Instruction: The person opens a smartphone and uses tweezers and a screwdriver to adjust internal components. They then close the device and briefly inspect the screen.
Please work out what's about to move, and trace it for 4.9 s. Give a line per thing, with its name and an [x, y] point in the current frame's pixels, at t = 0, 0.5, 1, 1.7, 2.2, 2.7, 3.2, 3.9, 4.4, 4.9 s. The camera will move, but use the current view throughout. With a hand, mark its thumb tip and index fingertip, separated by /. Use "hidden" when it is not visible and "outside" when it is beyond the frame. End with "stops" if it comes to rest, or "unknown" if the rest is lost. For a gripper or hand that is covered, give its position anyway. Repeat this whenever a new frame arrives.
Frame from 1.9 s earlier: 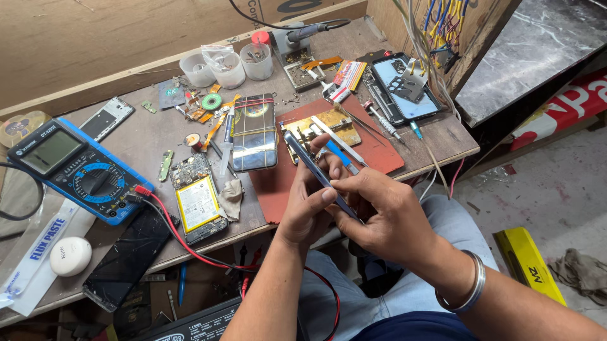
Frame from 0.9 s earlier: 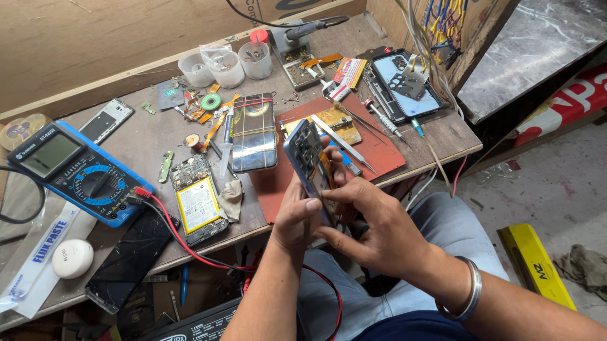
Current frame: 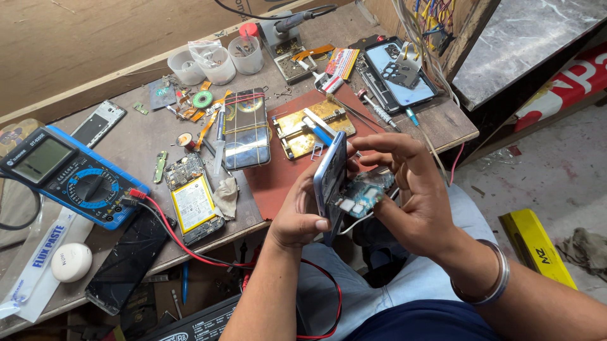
opened blue smartphone: [331, 187] [320, 187] [320, 187] [318, 186] [321, 190] [322, 189] [317, 179] stops
teal phone circuit board: [364, 192] [349, 205] [348, 209] [346, 210] [342, 229] [343, 227] [336, 210] [329, 192] [334, 191] [337, 192]
white charging cable: [358, 223] [358, 234] [357, 233] [355, 236] [355, 235] [355, 235] [355, 234] [366, 226] [368, 223] [372, 221]
left hand: [324, 226]/[347, 150] [311, 225]/[345, 149] [307, 224]/[344, 150] [305, 223]/[343, 154] [303, 230]/[350, 157] [302, 225]/[350, 156] [300, 213]/[341, 155] [294, 203]/[334, 136] [297, 200]/[332, 148] [299, 201]/[336, 149]
right hand: [363, 192]/[374, 141] [363, 204]/[357, 177] [357, 208]/[353, 187] [359, 209]/[352, 190] [354, 220]/[351, 208] [360, 215]/[352, 199] [351, 205]/[345, 182] [357, 177]/[353, 150] [357, 164]/[328, 143] [354, 160]/[331, 143]

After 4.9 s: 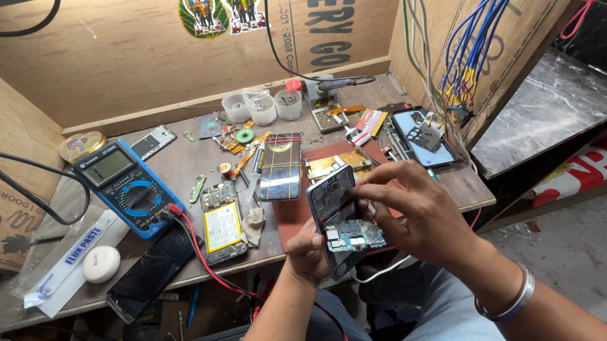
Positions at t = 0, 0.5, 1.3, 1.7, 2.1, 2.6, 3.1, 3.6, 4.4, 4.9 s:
teal phone circuit board: [355, 236] [353, 222] [348, 201] [347, 201] [344, 192] [336, 187] [338, 189] [339, 188] stops
left hand: [317, 240]/[357, 196] [316, 234]/[357, 181] [318, 234]/[356, 179] [319, 236]/[358, 181] [322, 234]/[361, 191] [322, 233]/[361, 191] [324, 235]/[362, 195] [325, 236]/[363, 195] [331, 234]/[364, 196] [332, 230]/[366, 197]
right hand: [374, 208]/[355, 189] [372, 210]/[357, 189] [361, 201]/[361, 189] [361, 200]/[359, 188] [363, 192]/[365, 193] [359, 182]/[366, 191] [359, 182]/[364, 191] [360, 184]/[374, 197] [358, 179]/[364, 189] [354, 176]/[364, 188]

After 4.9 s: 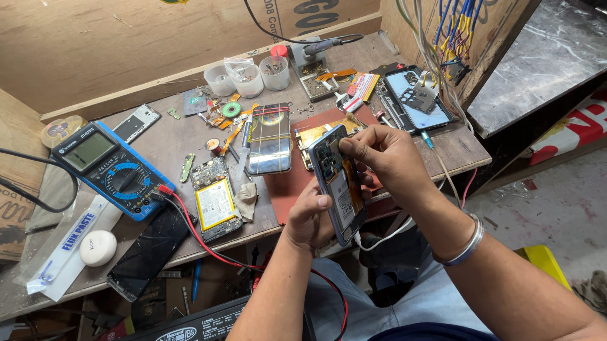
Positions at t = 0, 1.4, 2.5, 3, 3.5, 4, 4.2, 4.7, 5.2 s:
opened blue smartphone: [337, 185] [347, 185] [349, 184] [350, 184] [356, 185] stops
teal phone circuit board: [331, 153] [338, 151] [339, 150] [341, 150] [346, 151] stops
white charging cable: [389, 237] [396, 249] stops
left hand: [327, 201]/[361, 165] [334, 171]/[342, 150] [334, 169]/[343, 150] [336, 169]/[343, 150] [343, 168]/[345, 153] [346, 172]/[347, 153] stops
right hand: [348, 144]/[358, 157] [345, 155]/[351, 142] [345, 157]/[347, 142] [345, 158]/[349, 141] [352, 157]/[354, 140] stops

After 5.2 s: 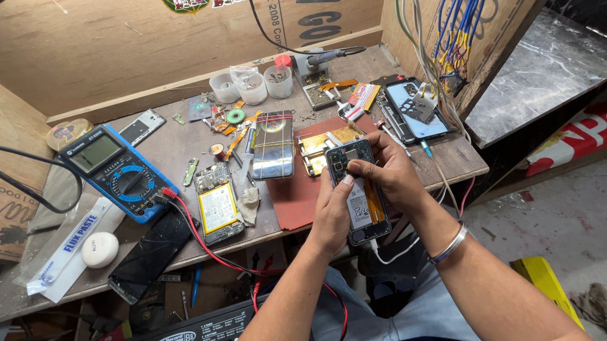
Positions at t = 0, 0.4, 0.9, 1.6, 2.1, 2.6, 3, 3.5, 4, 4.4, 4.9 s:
right hand: [355, 165]/[357, 146] [354, 160]/[358, 144] [354, 159]/[354, 143] [355, 156]/[355, 139] [347, 164]/[349, 144] [346, 170]/[349, 150] [351, 171]/[354, 149] [358, 171]/[360, 149] [357, 171]/[359, 149] [368, 154]/[361, 152] [368, 153]/[362, 153]

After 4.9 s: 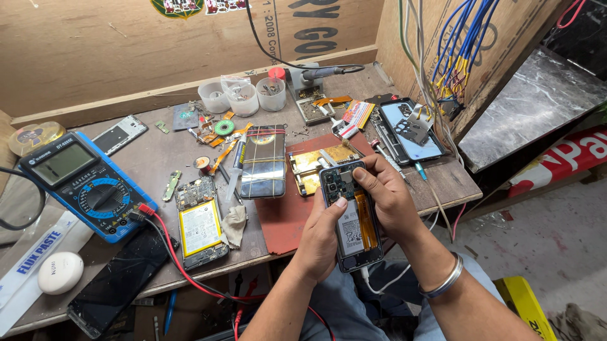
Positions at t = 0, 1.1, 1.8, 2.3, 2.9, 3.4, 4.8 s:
opened blue smartphone: [351, 215] [346, 207] [347, 203] [347, 203] [346, 203] [331, 200] [340, 203]
teal phone circuit board: [344, 179] [335, 171] [335, 169] [336, 169] [335, 169] [312, 169] [326, 170]
metal tweezers: [328, 157] [328, 157] [328, 157] [328, 157] [328, 157] [364, 193] [421, 163]
white charging cable: [391, 282] [397, 278] [395, 270] [396, 269] [399, 270] stops
left hand: [340, 201]/[345, 177] [340, 204]/[355, 172] [339, 208]/[343, 170] [339, 207]/[344, 171] [336, 200]/[348, 170] [321, 198]/[347, 170] [336, 192]/[350, 171]
right hand: [361, 171]/[354, 171] [372, 158]/[373, 145] [351, 198]/[357, 174] [355, 197]/[356, 175] [378, 176]/[375, 163] [370, 186]/[370, 174] [385, 167]/[384, 158]

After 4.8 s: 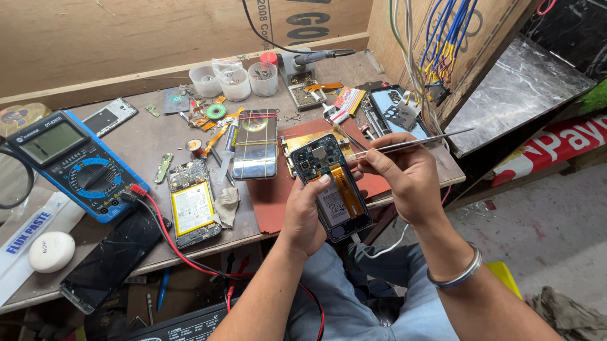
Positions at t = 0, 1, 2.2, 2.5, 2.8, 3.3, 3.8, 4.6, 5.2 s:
teal phone circuit board: [318, 155] [319, 157] [326, 160] [325, 160] [326, 160] [326, 158] [325, 157] [327, 158] [330, 160]
metal tweezers: [408, 145] [403, 144] [392, 132] [395, 132] [417, 124] [381, 190] [366, 199] [362, 201] [353, 203]
left hand: [327, 177]/[341, 156] [328, 180]/[343, 157] [334, 186]/[345, 163] [332, 182]/[344, 161] [335, 184]/[344, 159] [332, 183]/[337, 157] [327, 193]/[330, 157] [329, 194]/[331, 156] [333, 193]/[329, 153]
right hand: [375, 153]/[374, 145] [362, 158]/[364, 152] [370, 156]/[366, 159] [371, 150]/[368, 153] [395, 127]/[379, 127] [349, 180]/[366, 171] [342, 191]/[362, 184] [344, 193]/[360, 187] [343, 197]/[353, 192]

